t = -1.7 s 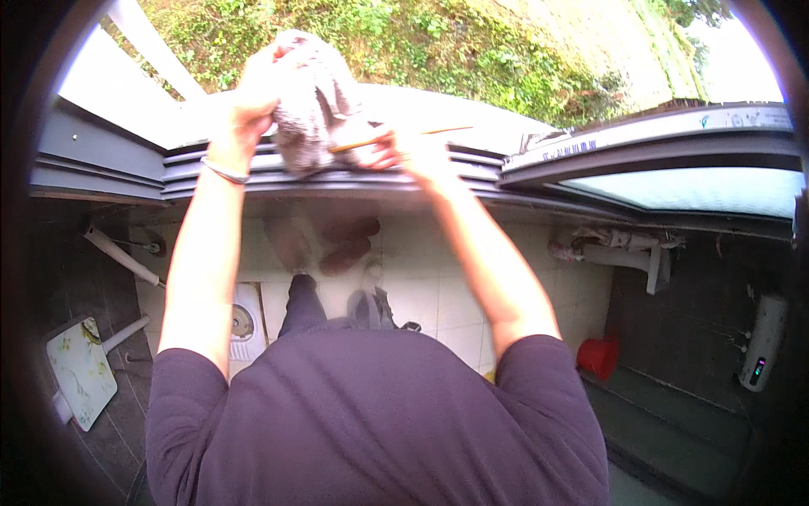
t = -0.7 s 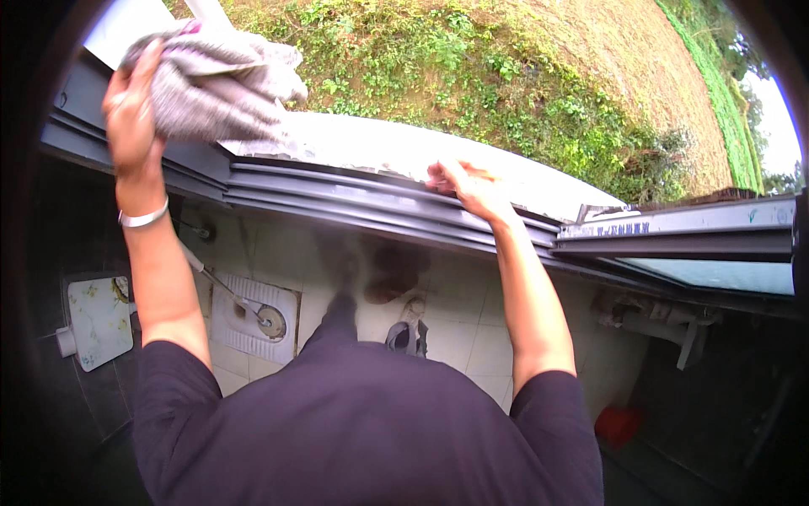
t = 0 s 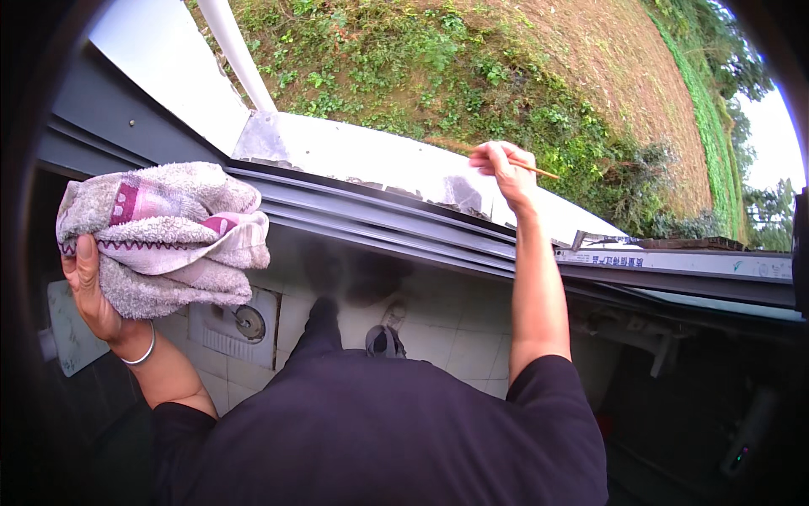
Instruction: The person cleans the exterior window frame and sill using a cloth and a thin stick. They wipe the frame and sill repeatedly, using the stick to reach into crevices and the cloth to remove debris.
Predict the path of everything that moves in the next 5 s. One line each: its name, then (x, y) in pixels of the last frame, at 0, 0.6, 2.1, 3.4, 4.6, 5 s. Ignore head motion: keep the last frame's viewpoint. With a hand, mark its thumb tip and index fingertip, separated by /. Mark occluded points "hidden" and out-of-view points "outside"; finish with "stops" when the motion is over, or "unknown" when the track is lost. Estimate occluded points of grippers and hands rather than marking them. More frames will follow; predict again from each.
gray cloth with purple pattern: (164, 238) (190, 259) (212, 267) (220, 269) (222, 274) (217, 282)
thin wooden stick: (496, 158) (445, 114) (468, 51) (471, 106) outside (409, 32)
left hand: (83, 244)/(85, 198) (122, 261)/(119, 216) (167, 270)/(164, 238) (170, 264)/(171, 231) (188, 280)/(184, 254) (177, 288)/(176, 263)
right hand: (496, 137)/(486, 142) (435, 133)/(441, 124) (472, 70)/(473, 64) (470, 128)/(474, 131) outside (405, 56)/(419, 43)

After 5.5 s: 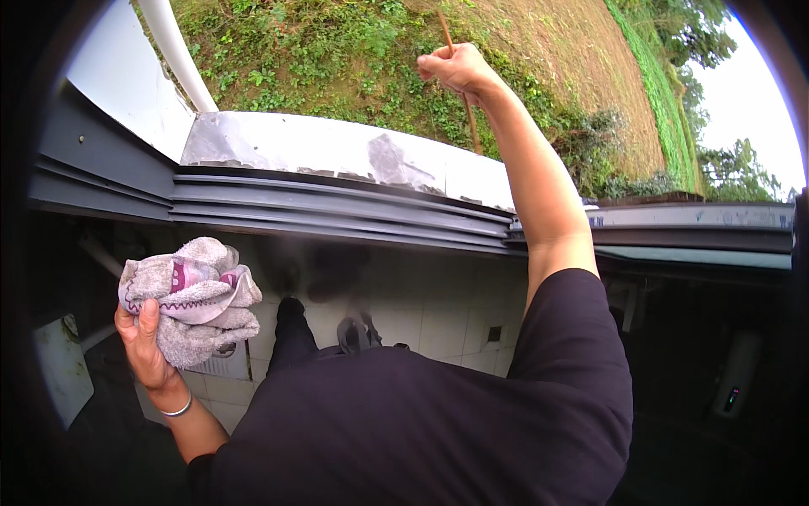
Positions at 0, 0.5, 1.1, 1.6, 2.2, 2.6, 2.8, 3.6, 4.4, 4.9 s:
gray cloth with purple pattern: (190, 301) (194, 298) (191, 207) (460, 164) (202, 97) (277, 136) (298, 59) (264, 104) (507, 181) (348, 45)
thin wooden stick: (460, 82) (463, 140) (534, 213) (468, 351) (445, 335) (443, 335) (450, 340) (452, 340) (444, 366) (471, 329)
left hand: (146, 302)/(141, 270) (151, 296)/(148, 266) (56, 176)/(109, 89) (441, 176)/(448, 175) (194, 93)/(199, 87) (294, 117)/(282, 115) (310, 35)/(301, 35) (255, 101)/(259, 94) (482, 163)/(495, 161) outside
right hand: (415, 66)/(415, 63) (414, 159)/(427, 123) (507, 190)/(484, 179) (456, 333)/(445, 331) (432, 313)/(422, 314) (427, 314)/(417, 314) (436, 317)/(427, 317) (438, 317)/(430, 317) (438, 339)/(427, 341) (490, 320)/(466, 324)

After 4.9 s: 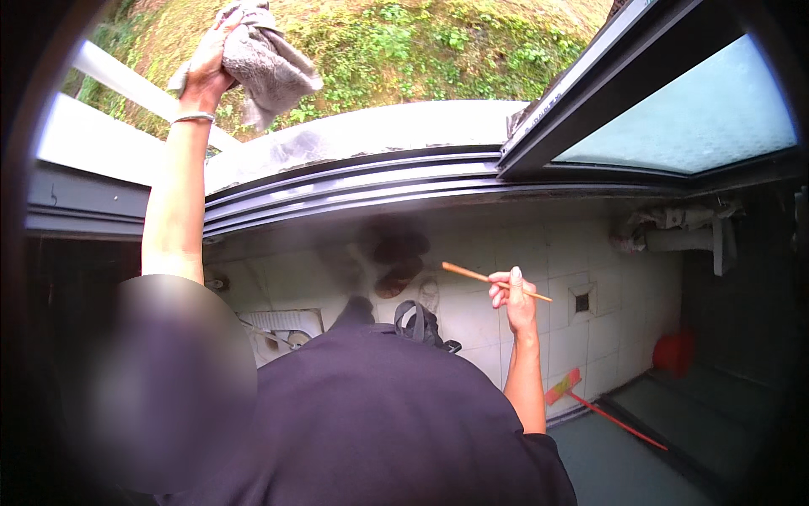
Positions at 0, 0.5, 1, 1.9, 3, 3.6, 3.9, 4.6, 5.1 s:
gray cloth with purple pattern: (265, 66) (424, 173) (422, 186) (369, 135) (297, 188) (369, 186) (342, 200) (334, 201) (342, 216)
thin wooden stick: (497, 282) (538, 248) (566, 198) (554, 219) (508, 180) (478, 182) (446, 178) (410, 181) (430, 184)
left hand: (242, 22)/(254, 13) (354, 124)/(371, 114) (370, 153)/(373, 144) (304, 92)/(335, 62) (213, 177)/(241, 140) (358, 206)/(351, 181) (331, 213)/(326, 203) (336, 211)/(336, 203) (336, 193)/(341, 169)
right hand: (515, 268)/(492, 278) (551, 252)/(538, 237) (585, 169)/(556, 189) (587, 221)/(558, 217) (490, 161)/(489, 172) (465, 171)/(469, 177) (423, 167)/(421, 184) (383, 171)/(389, 184) (416, 168)/(409, 186)

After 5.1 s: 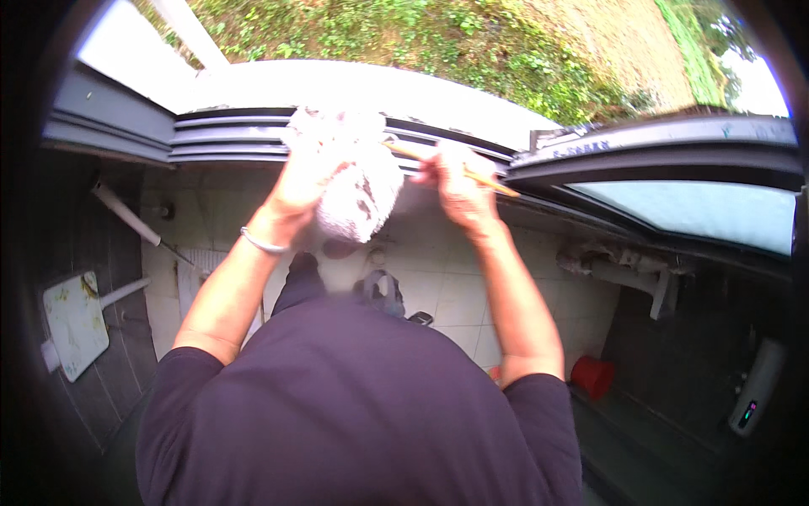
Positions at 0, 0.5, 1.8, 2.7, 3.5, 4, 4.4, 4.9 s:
gray cloth with purple pattern: (354, 175) (422, 175) (196, 139) (200, 173) (202, 178) (216, 183) (207, 187) (206, 184)
thin wooden stick: (453, 168) (538, 218) (282, 86) (207, 109) (214, 105) (240, 123) (203, 129) (236, 122)
left hand: (357, 149)/(366, 124) (405, 145)/(420, 143) (214, 154)/(219, 133) (186, 175)/(189, 165) (188, 185)/(191, 172) (198, 197)/(200, 185) (192, 197)/(195, 187) (187, 198)/(190, 187)
right hand: (444, 148)/(429, 163) (546, 204)/(528, 208) (289, 71)/(271, 84) (183, 112)/(196, 127) (193, 105)/(207, 123) (228, 111)/(226, 133) (182, 133)/(192, 144) (216, 115)/(224, 136)

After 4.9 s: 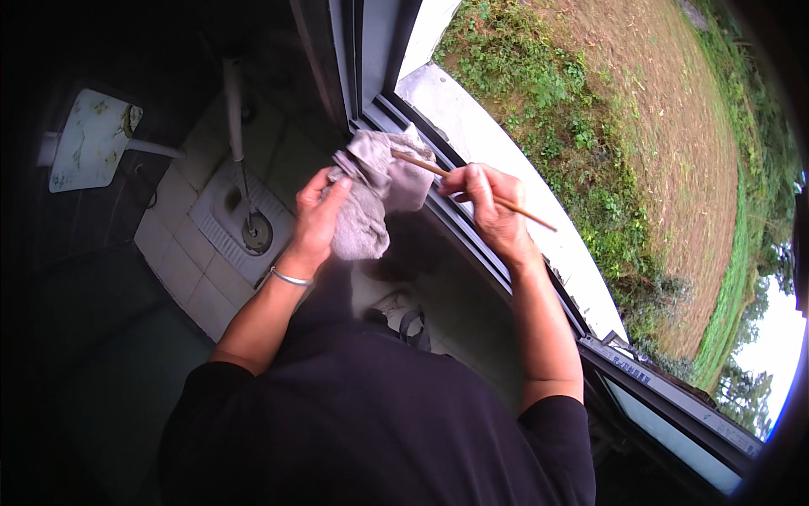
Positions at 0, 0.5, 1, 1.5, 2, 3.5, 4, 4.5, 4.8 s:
gray cloth with purple pattern: (375, 187) (379, 194) (509, 319) (526, 307) (520, 219) (537, 322) (524, 320) (379, 174) (359, 148)
thin wooden stick: (474, 188) (493, 218) (574, 355) (583, 369) (585, 329) (564, 385) (574, 367) (466, 209) (453, 193)
left hand: (345, 181)/(354, 172) (357, 181)/(366, 173) (505, 307)/(509, 303) (526, 286)/(522, 272) (530, 176)/(534, 171) (535, 317)/(535, 306) (517, 310)/(516, 305) (352, 156)/(353, 157) (329, 134)/(342, 122)
right hand: (465, 163)/(446, 181) (474, 200)/(468, 212) (570, 338)/(560, 340) (585, 352)/(570, 355) (596, 287)/(579, 276) (570, 367)/(562, 367) (572, 343)/(560, 346) (446, 191)/(437, 200) (460, 162)/(425, 166)

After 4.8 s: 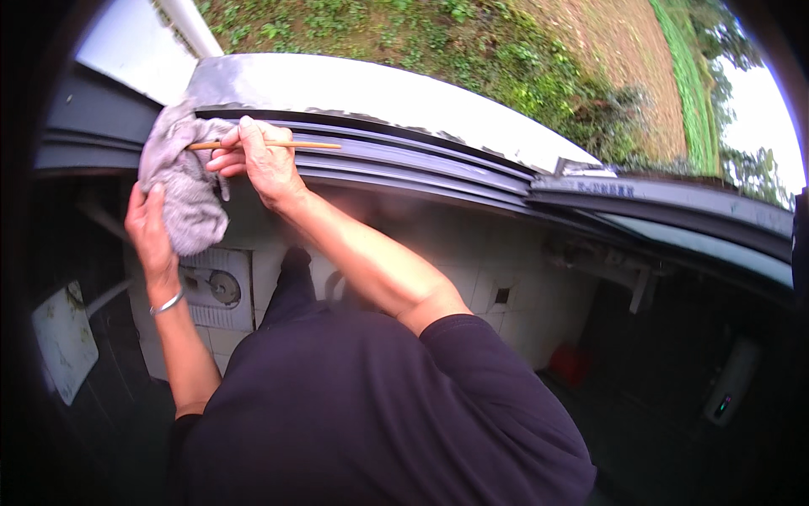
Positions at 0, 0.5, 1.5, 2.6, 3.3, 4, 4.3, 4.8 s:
gray cloth with purple pattern: (187, 175) (477, 236) (418, 206) (419, 198) (410, 197) stops
thin wooden stick: (265, 144) (541, 257) (556, 249) (524, 297) (579, 263) (559, 225) (539, 244) (520, 231)
left hand: (158, 187)/(162, 170) (462, 214)/(477, 193) (398, 173)/(418, 159) (401, 173)/(423, 159) (382, 177)/(398, 161) (390, 185)/(405, 166) (390, 184)/(405, 164) (393, 189)/(408, 172)
right hand: (246, 117)/(227, 145) (560, 254)/(542, 250) (556, 221)/(545, 230) (533, 278)/(528, 256) (570, 236)/(557, 229) (539, 208)/(531, 210) (527, 220)/(524, 218) (517, 208)/(517, 209)

